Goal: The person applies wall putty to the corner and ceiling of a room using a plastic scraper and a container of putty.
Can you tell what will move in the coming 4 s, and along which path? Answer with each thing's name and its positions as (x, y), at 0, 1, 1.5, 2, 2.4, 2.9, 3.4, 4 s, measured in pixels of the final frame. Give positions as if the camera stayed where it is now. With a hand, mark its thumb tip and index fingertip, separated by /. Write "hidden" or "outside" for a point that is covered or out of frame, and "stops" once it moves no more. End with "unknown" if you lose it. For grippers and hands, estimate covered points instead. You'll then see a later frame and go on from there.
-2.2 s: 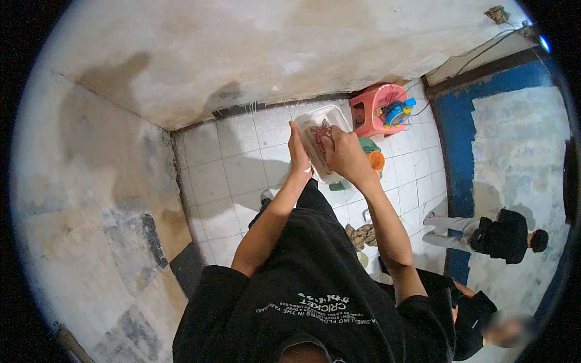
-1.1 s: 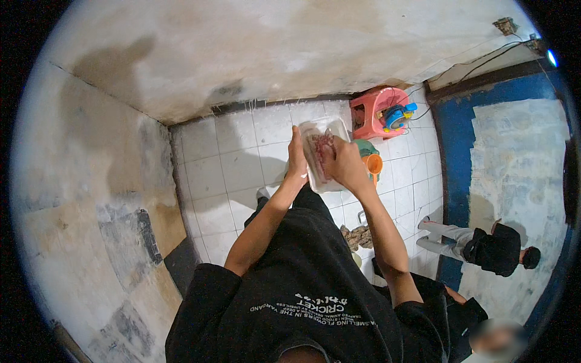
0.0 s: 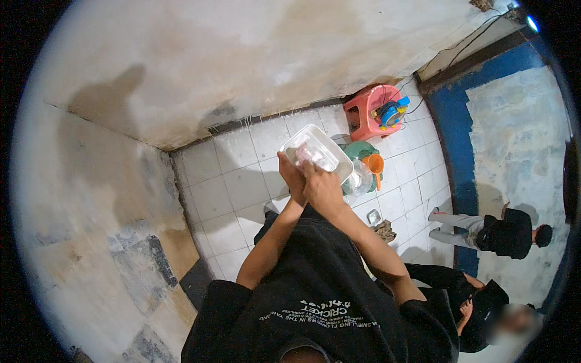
white plastic putty container: (317, 156) (325, 162) (325, 163) (311, 158) (304, 164) (302, 167) (287, 167) (288, 166)
red plastic scraper: (307, 154) (325, 133) (327, 142) (330, 163) (326, 164) (300, 176) (298, 174) (295, 172)
left hand: (279, 153)/(296, 143) (292, 131)/(310, 134) (290, 132)/(308, 136) (269, 140)/(289, 138) (267, 150)/(286, 147) (264, 153)/(281, 149) (247, 162)/(269, 149) (245, 163)/(269, 149)
right hand: (312, 175)/(310, 161) (351, 137)/(348, 135) (351, 148)/(346, 140) (344, 176)/(340, 164) (336, 175)/(334, 170) (311, 181)/(313, 185) (298, 183)/(302, 188) (296, 186)/(299, 179)

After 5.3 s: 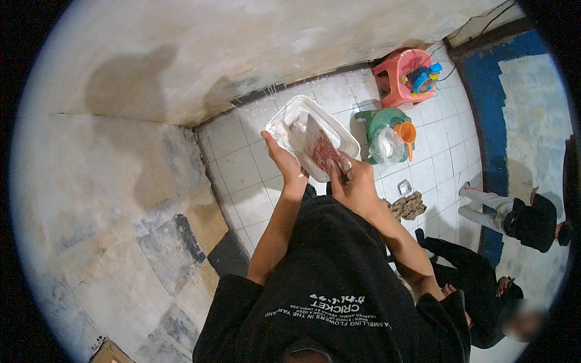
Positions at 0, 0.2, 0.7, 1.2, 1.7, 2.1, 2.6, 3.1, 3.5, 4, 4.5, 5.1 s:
white plastic putty container: (311, 137) (313, 138) (313, 136) (313, 133) (296, 120) (309, 104) (331, 77) (338, 74) (330, 70) (320, 60) (311, 69) (307, 82)
red plastic scraper: (322, 147) (314, 142) (320, 145) (318, 147) (330, 133) (326, 106) (348, 94) (354, 57) (343, 35) (299, 39) (287, 56) (288, 66)
left hand: (262, 135)/(288, 121) (264, 135)/(292, 122) (262, 133)/(290, 118) (264, 128)/(289, 115) (251, 122)/(271, 104) (263, 103)/(281, 89) (286, 68)/(315, 59) (290, 61)/(318, 51) (301, 63)/(322, 47) (279, 57)/(302, 37) (266, 74)/(290, 51) (266, 81)/(287, 57)
right hand: (331, 171)/(328, 152) (325, 161)/(325, 155) (328, 163)/(331, 162) (327, 168)/(327, 159) (342, 150)/(343, 146) (349, 118)/(338, 106) (373, 109)/(358, 96) (367, 58)/(362, 54) (358, 42)/(355, 37) (317, 43)/(316, 36) (300, 59)/(307, 58) (296, 65)/(304, 65)

